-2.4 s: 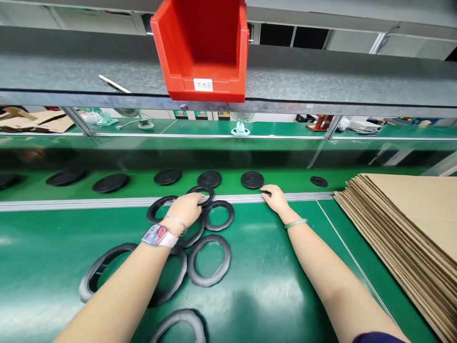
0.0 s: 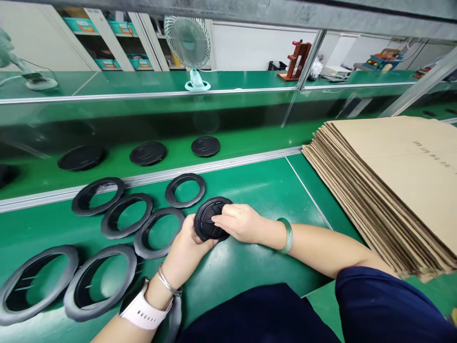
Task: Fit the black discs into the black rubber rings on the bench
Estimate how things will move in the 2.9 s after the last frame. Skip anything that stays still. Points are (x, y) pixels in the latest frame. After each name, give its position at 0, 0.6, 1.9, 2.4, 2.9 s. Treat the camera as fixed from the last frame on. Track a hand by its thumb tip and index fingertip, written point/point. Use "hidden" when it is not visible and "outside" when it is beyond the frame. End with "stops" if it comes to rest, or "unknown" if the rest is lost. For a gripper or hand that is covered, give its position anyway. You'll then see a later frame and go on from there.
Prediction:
right hand: (218, 223)/(214, 220) (220, 222)/(218, 222) (221, 223)/(210, 216) (220, 208)/(226, 206) (217, 233)/(218, 210)

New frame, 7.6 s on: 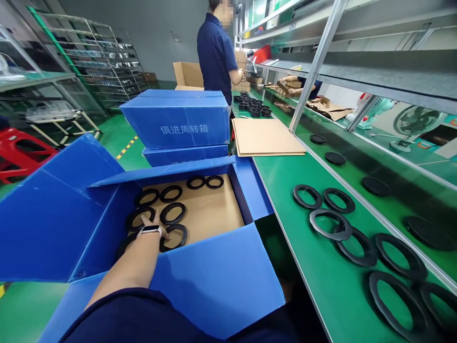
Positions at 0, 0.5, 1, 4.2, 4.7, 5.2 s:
bunch of black rubber rings: hidden (171, 224) hidden outside stops

